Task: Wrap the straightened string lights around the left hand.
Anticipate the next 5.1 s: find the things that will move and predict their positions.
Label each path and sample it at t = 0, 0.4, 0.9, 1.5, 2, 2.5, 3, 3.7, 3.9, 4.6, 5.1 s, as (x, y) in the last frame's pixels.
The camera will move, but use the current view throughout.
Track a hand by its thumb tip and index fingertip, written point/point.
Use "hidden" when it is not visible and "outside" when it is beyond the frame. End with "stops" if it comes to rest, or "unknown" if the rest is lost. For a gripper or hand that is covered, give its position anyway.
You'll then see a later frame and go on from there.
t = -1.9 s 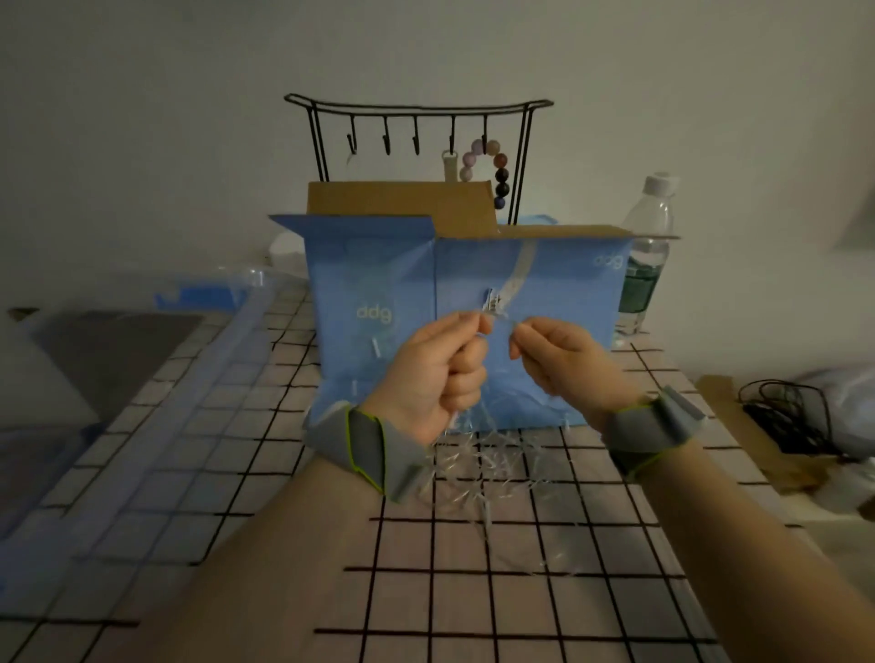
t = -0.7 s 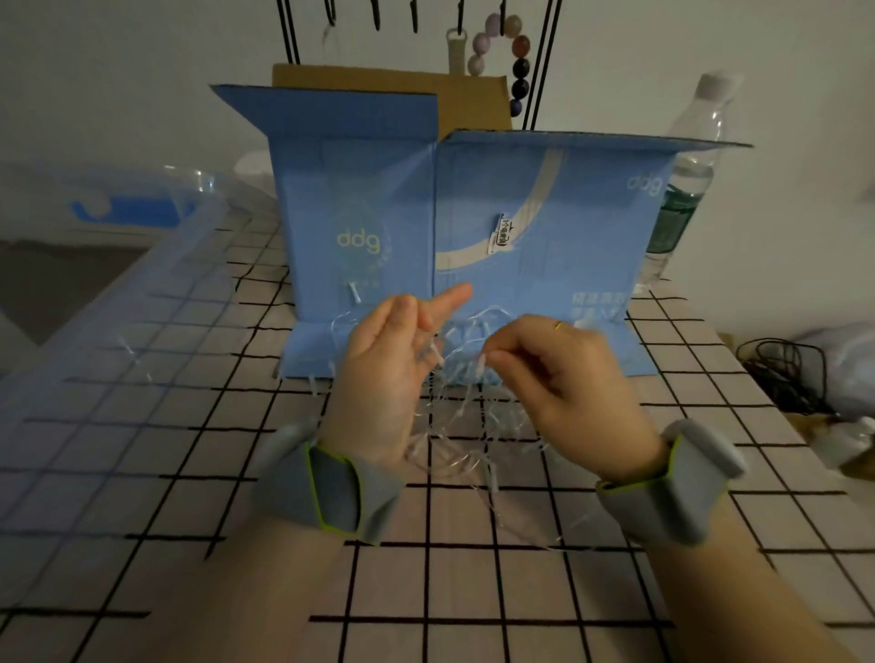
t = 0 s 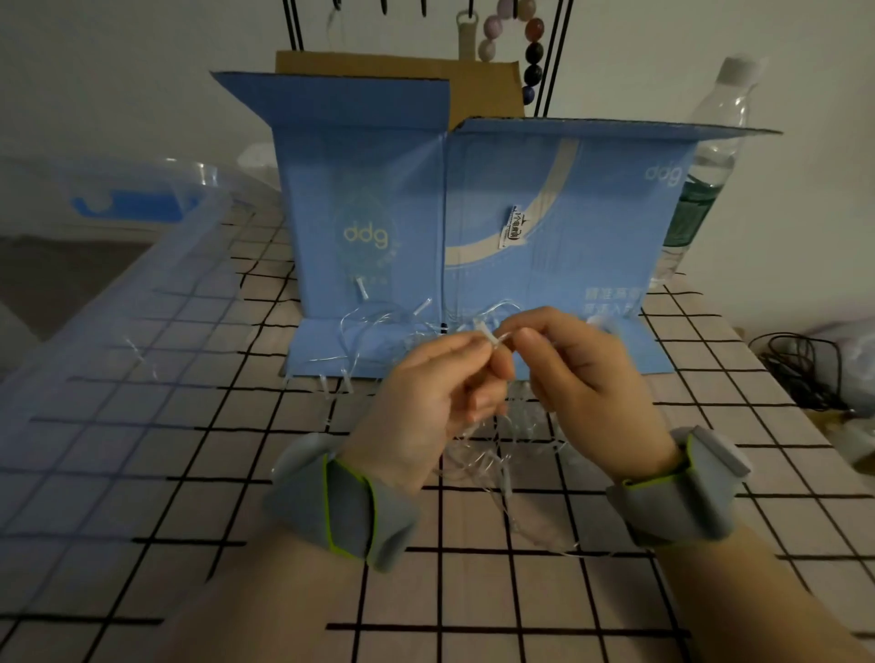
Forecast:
clear wire string lights: (495, 410) (496, 414) (468, 401) (441, 377) (493, 394) (498, 419) (477, 384) (471, 380) (490, 426) (505, 427) (480, 402)
left hand: (495, 342)/(516, 378) (487, 327)/(498, 363) (409, 291)/(405, 324) (354, 264)/(381, 305) (466, 326)/(470, 377) (470, 311)/(476, 367) (412, 281)/(429, 304) (469, 307)/(490, 358) (491, 336)/(492, 386) (494, 334)/(486, 388) (402, 279)/(390, 358)
right hand: (509, 331)/(489, 341) (500, 333)/(517, 371) (477, 354)/(465, 394) (470, 420)/(467, 432) (525, 335)/(527, 351) (491, 358)/(483, 379) (549, 323)/(536, 346) (482, 412)/(472, 426) (480, 388)/(475, 393) (503, 368)/(500, 368) (516, 346)/(510, 364)

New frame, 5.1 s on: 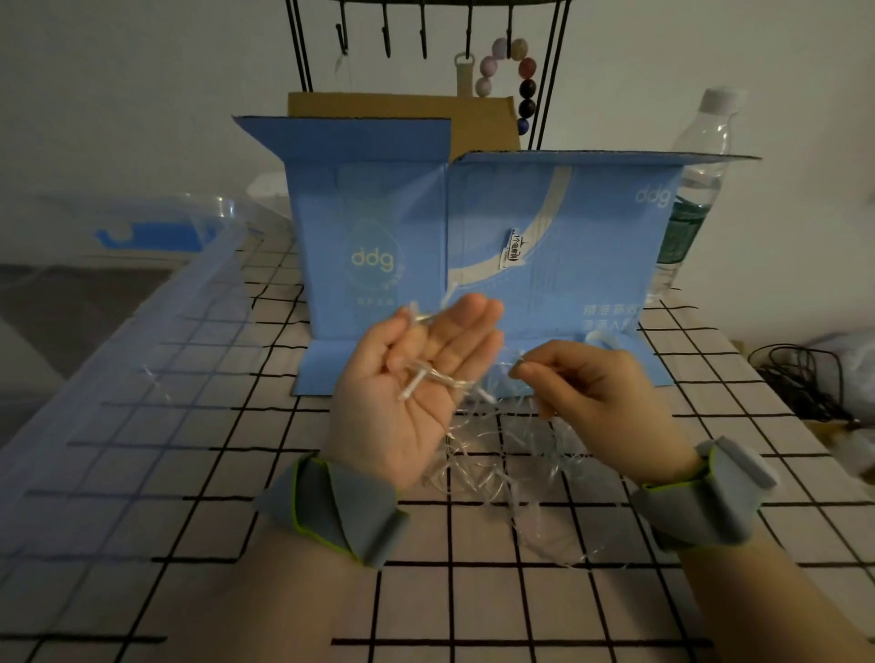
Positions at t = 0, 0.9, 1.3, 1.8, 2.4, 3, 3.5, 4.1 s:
clear wire string lights: (485, 417) (509, 440) (522, 437) (515, 443) (500, 432) (478, 408) (462, 400) (498, 426)
left hand: (409, 302)/(400, 376) (495, 352)/(498, 395) (517, 367)/(488, 416) (499, 365)/(499, 420) (467, 331)/(462, 383) (389, 302)/(407, 312) (411, 310)/(445, 333) (480, 334)/(461, 397)
right hand: (517, 362)/(512, 379) (504, 395)/(487, 411) (523, 364)/(517, 371) (509, 365)/(490, 379) (504, 372)/(506, 397) (524, 361)/(527, 375) (476, 444)/(438, 435) (533, 370)/(533, 338)

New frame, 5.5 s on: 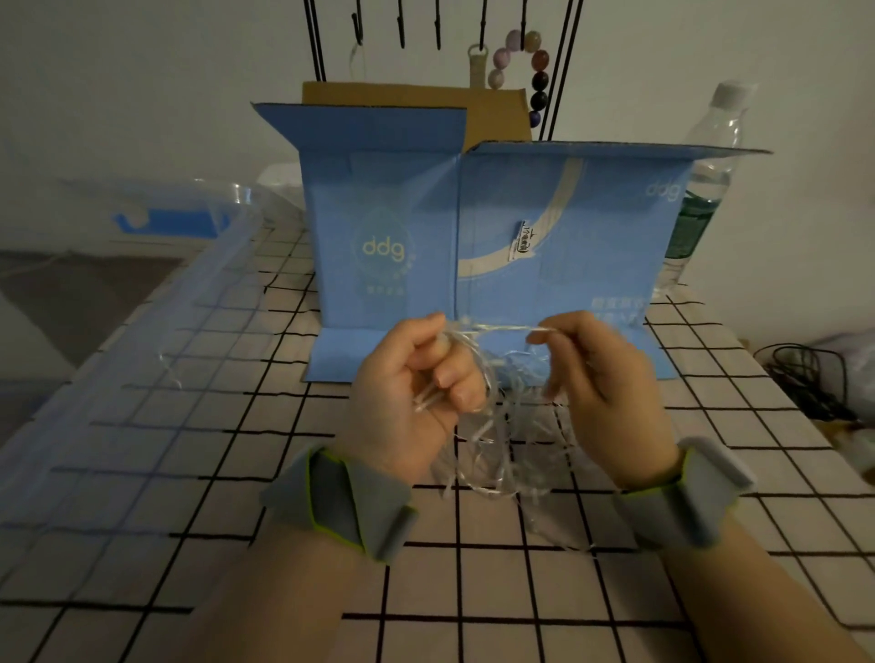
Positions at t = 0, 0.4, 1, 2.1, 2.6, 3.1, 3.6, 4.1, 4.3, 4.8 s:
clear wire string lights: (495, 403) (475, 397) (480, 413) (516, 426) (469, 384) (470, 386) (510, 422) (496, 401) (481, 393) (459, 361)
left hand: (451, 316)/(422, 374) (414, 292)/(448, 376) (486, 330)/(503, 370) (489, 346)/(465, 401) (389, 278)/(421, 317) (451, 316)/(466, 367) (503, 343)/(500, 404) (466, 320)/(441, 386) (412, 291)/(406, 353) (348, 281)/(358, 333)
right hand: (545, 328)/(523, 342) (529, 351)/(526, 384) (491, 400)/(479, 409) (510, 371)/(521, 378) (512, 355)/(510, 378) (477, 426)/(490, 431) (506, 375)/(515, 375) (486, 403)/(477, 352) (499, 388)/(499, 374) (555, 358)/(552, 356)

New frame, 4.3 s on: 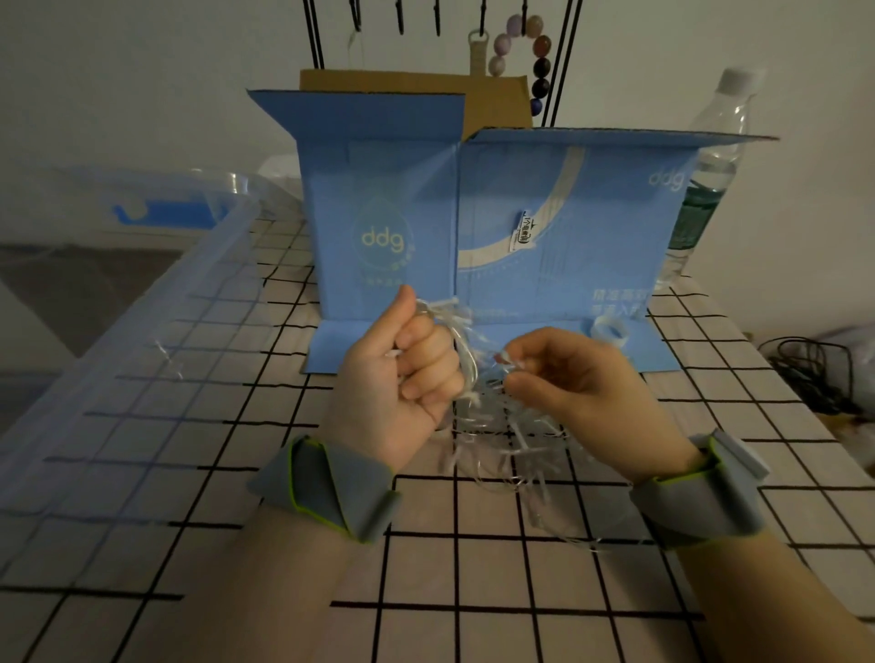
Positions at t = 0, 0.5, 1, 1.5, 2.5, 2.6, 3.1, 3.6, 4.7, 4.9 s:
clear wire string lights: (479, 383) (457, 351) (497, 381) (457, 365) (509, 414) (512, 422) (516, 404) (456, 356) (517, 403) (510, 384)
left hand: (410, 281)/(403, 342) (345, 270)/(355, 322) (443, 293)/(427, 363) (406, 281)/(434, 320) (509, 349)/(484, 407) (524, 354)/(479, 408) (501, 336)/(478, 390) (363, 268)/(390, 324) (514, 349)/(506, 407) (494, 337)/(483, 397)
right hand: (498, 378)/(497, 364) (555, 349)/(552, 347) (512, 349)/(508, 356) (476, 406)/(470, 420) (503, 363)/(494, 313) (505, 362)/(479, 341) (519, 351)/(515, 367) (497, 363)/(505, 379) (523, 349)/(519, 322) (504, 368)/(479, 350)

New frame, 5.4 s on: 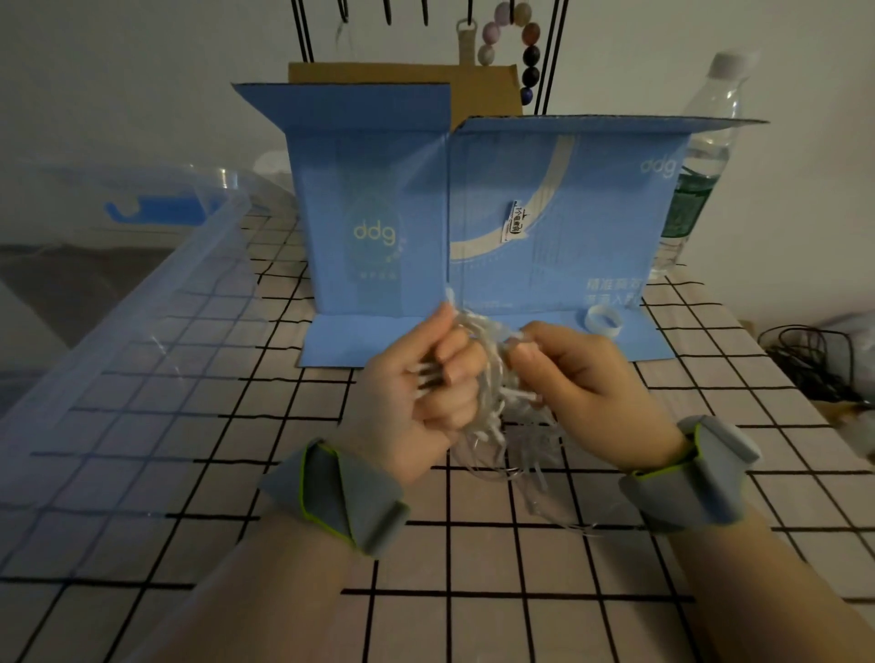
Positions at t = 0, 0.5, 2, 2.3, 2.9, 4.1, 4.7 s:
clear wire string lights: (489, 383) (439, 347) (486, 383) (437, 331) (492, 267) (453, 346) (479, 354)
small clear tape roll: (473, 453) (473, 453) (473, 453) (473, 453) (473, 453) (549, 307) (589, 314)
left hand: (469, 305)/(459, 357) (372, 270)/(397, 312) (440, 296)/(479, 352) (357, 264)/(356, 336) (292, 245)/(304, 308) (411, 287)/(409, 342) (435, 300)/(429, 357)
right hand: (504, 342)/(509, 378) (463, 428)/(467, 419) (506, 341)/(505, 366) (511, 368)/(508, 371) (539, 110)/(496, 160) (544, 319)/(534, 326) (583, 304)/(590, 299)

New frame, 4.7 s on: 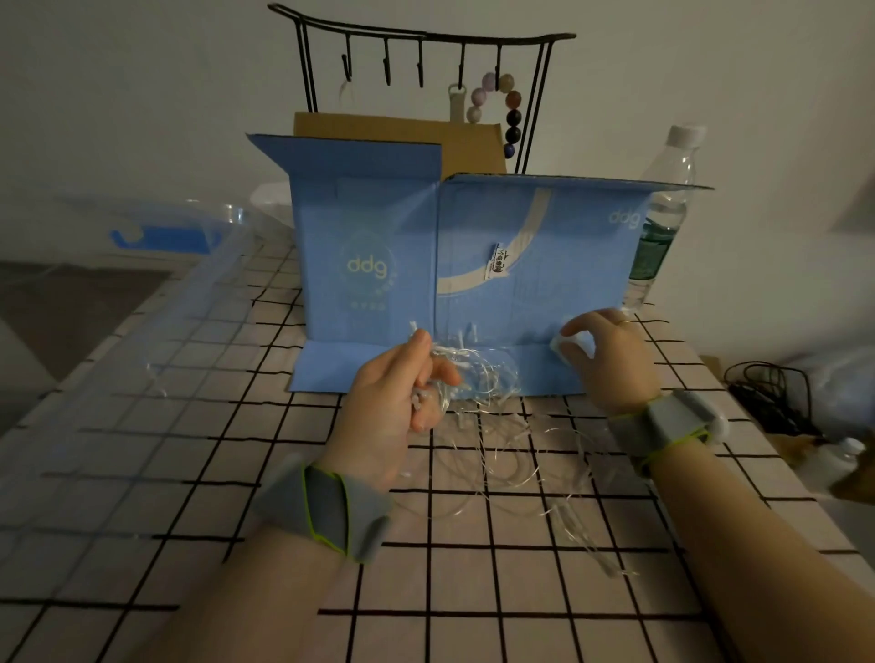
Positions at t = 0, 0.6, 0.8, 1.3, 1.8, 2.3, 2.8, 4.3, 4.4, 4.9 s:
clear wire string lights: (462, 383) (433, 376) (411, 387) (426, 339) (437, 373) (464, 317) (449, 314) (436, 301) (429, 300) (438, 278)
left hand: (423, 331)/(416, 384) (392, 312)/(399, 361) (375, 306)/(378, 366) (442, 330)/(460, 360) (474, 388)/(454, 394) (441, 288)/(440, 318) (427, 242)/(438, 263) (335, 221)/(354, 251) (325, 214)/(351, 246) (375, 219)/(406, 248)
right hand: (559, 337)/(566, 333) (451, 356)/(461, 390) (469, 369)/(471, 397) (428, 423)/(421, 425) (452, 391)/(459, 350) (514, 288)/(515, 301) (503, 305)/(468, 315) (598, 333)/(632, 366) (592, 353)/(623, 379) (469, 306)/(433, 329)

